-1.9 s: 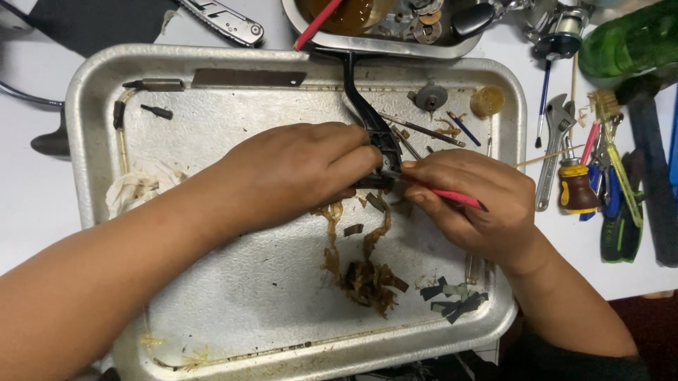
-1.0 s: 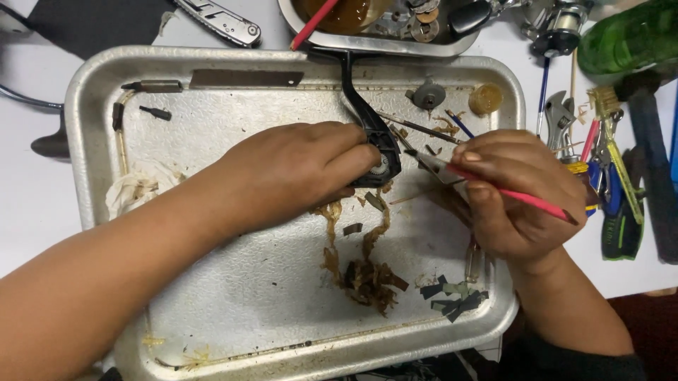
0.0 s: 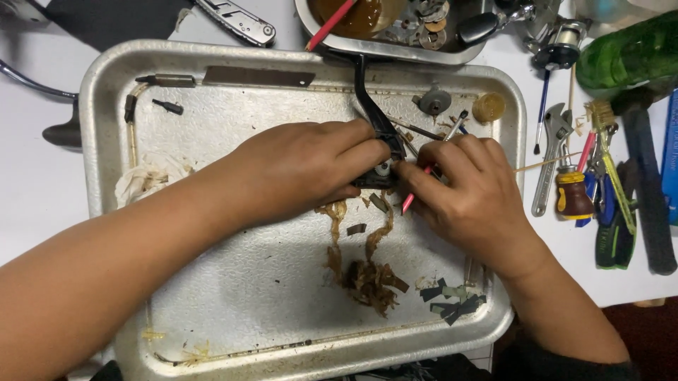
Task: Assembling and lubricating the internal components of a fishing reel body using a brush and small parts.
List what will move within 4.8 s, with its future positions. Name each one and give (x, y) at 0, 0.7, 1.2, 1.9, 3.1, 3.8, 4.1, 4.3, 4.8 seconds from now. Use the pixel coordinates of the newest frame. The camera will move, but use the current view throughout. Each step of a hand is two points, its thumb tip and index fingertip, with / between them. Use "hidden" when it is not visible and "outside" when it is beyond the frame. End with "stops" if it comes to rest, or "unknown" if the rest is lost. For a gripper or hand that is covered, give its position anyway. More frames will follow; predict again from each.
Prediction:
red-handled small paintbrush: (433, 164) (439, 162) (612, 120) (549, 116) (612, 100) (451, 164) (445, 170) (439, 176) (433, 184)
left hand: (349, 192)/(378, 157) (351, 195)/(381, 156) (359, 192)/(382, 156) (368, 192)/(377, 157) (365, 189)/(380, 155) (351, 199)/(390, 135) stops
right hand: (403, 181)/(402, 161) (409, 171)/(404, 162) (600, 119)/(627, 105) (531, 111)/(544, 107) (611, 91)/(632, 73) (431, 168)/(449, 136) (424, 173)/(440, 146) (420, 183)/(434, 154) (418, 189)/(423, 164)

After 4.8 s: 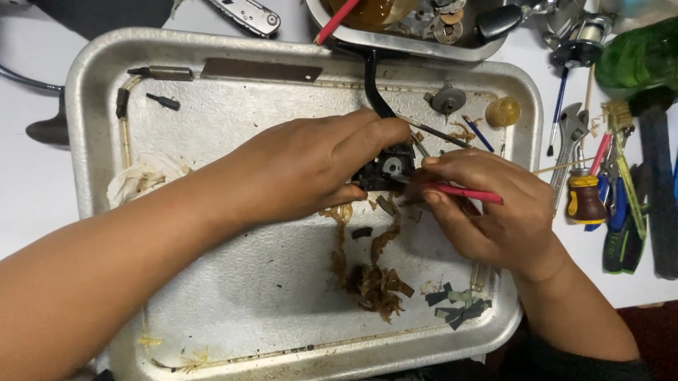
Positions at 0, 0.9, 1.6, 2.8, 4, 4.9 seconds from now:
red-handled small paintbrush: (445, 188) (439, 198) (440, 184) (446, 193) (543, 166) (577, 101)
left hand: (354, 198)/(400, 137) (354, 199)/(399, 141) (354, 199)/(401, 137) (354, 199)/(402, 139) (357, 196)/(398, 135) (359, 194)/(382, 143)
right hand: (429, 193)/(435, 167) (427, 198)/(423, 179) (421, 185)/(428, 165) (421, 192)/(427, 171) (518, 158)/(545, 138) (567, 92)/(577, 65)

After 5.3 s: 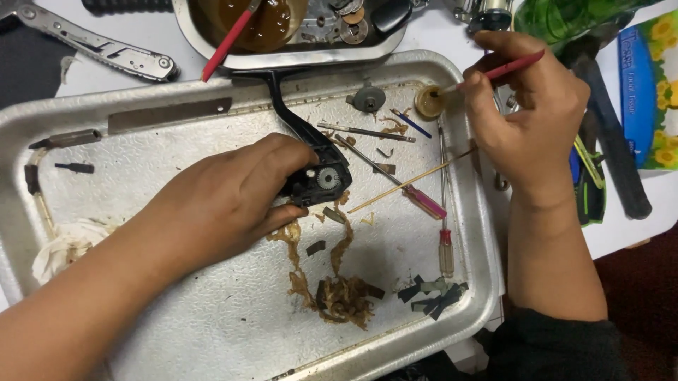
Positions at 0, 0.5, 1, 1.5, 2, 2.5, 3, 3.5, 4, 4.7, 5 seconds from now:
red-handled small paintbrush: (488, 75) (523, 62) (412, 162) (390, 158) (398, 154) (391, 159) (417, 153) (409, 182) (382, 203) (397, 183) (386, 188)
right hand: (472, 67)/(478, 43) (517, 48)/(531, 25) (396, 169)/(408, 140) (373, 161)/(384, 131) (376, 160)/(386, 133) (375, 165)/(382, 137) (401, 155)/(411, 130) (396, 186)/(400, 158) (371, 213)/(359, 189) (381, 185)/(379, 173) (372, 190)/(368, 177)

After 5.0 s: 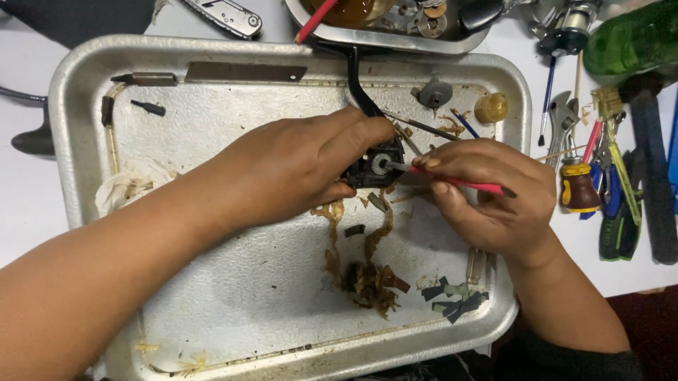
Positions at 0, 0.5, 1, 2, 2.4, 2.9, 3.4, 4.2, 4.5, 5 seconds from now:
red-handled small paintbrush: (450, 180) (457, 177) (433, 185) (444, 189) (436, 184) (519, 168) outside (509, 157) (496, 157) (494, 152)
left hand: (344, 198)/(383, 133) (344, 197)/(383, 133) (344, 197)/(383, 134) (344, 197)/(383, 137) (342, 197)/(383, 134) (341, 196)/(382, 141) (346, 199)/(371, 148) (341, 190)/(362, 131) stops
right hand: (435, 180)/(433, 167) (437, 181)/(439, 166) (418, 195)/(417, 182) (425, 193)/(421, 179) (418, 188)/(418, 178) (509, 163)/(513, 152) outside (497, 172)/(496, 162) (491, 176)/(489, 166) (489, 169)/(484, 162)

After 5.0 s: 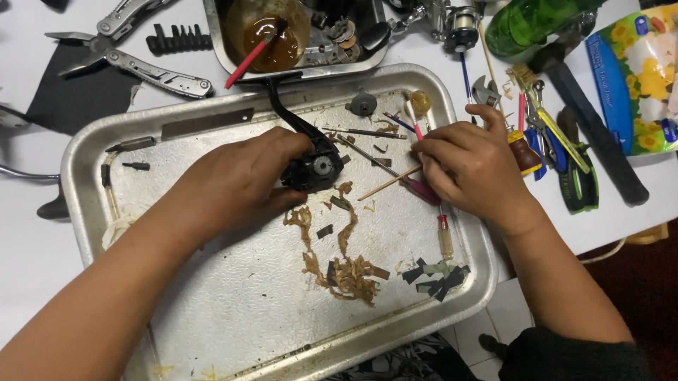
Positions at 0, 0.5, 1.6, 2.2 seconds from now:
red-handled small paintbrush: (422, 140) (434, 132) (435, 138) (432, 138)
left hand: (297, 200)/(305, 149) (296, 199)/(305, 147) (297, 200)/(298, 151) (290, 199)/(292, 144)
right hand: (423, 154)/(418, 150) (441, 152)/(433, 143) (431, 158)/(427, 145) (442, 144)/(441, 137)

